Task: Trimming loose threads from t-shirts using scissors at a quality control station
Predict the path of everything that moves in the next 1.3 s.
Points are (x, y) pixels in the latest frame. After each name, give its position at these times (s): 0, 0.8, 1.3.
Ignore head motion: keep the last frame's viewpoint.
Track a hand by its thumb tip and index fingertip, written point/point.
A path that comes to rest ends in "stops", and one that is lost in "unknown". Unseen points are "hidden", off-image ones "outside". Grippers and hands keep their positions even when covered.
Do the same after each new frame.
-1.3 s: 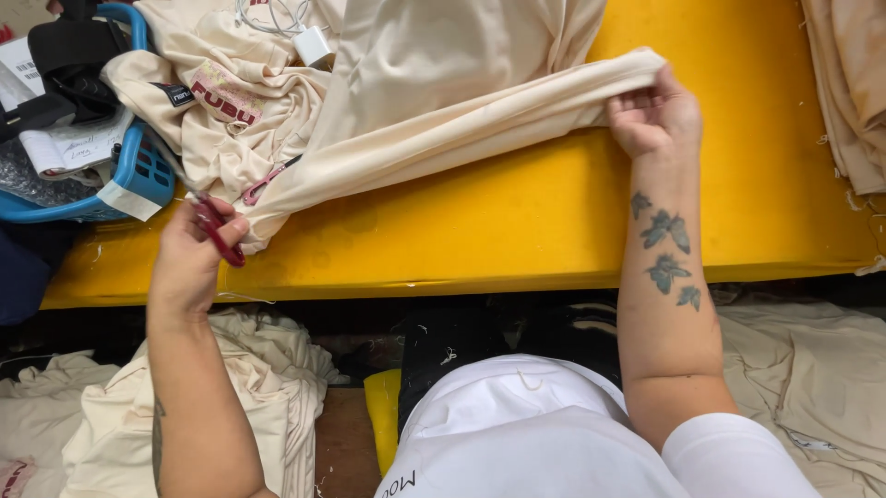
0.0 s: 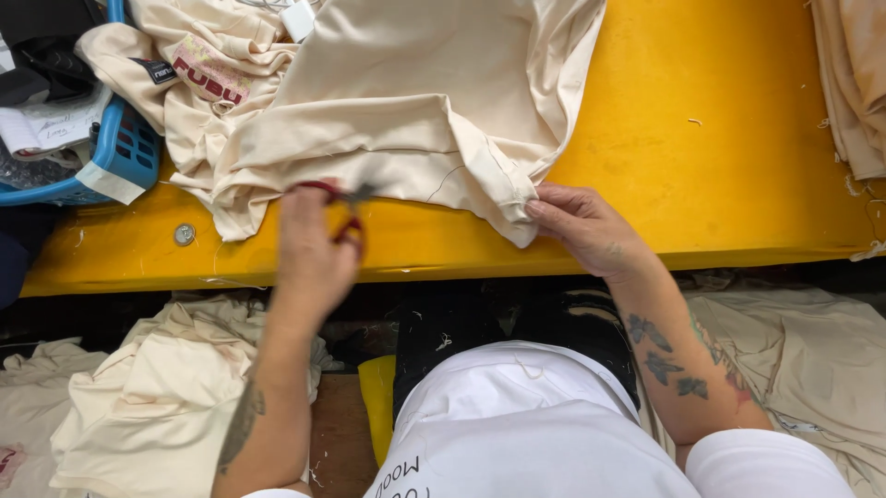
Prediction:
red-handled scissors: (346, 203) (365, 209) (334, 240)
cream t-shirt: (422, 118) (377, 107) (368, 113)
left hand: (345, 231)/(333, 193) (374, 235)/(356, 209) (325, 266)/(308, 224)
right hand: (529, 206)/(513, 190) (422, 185)/(418, 181) (384, 194)/(383, 178)

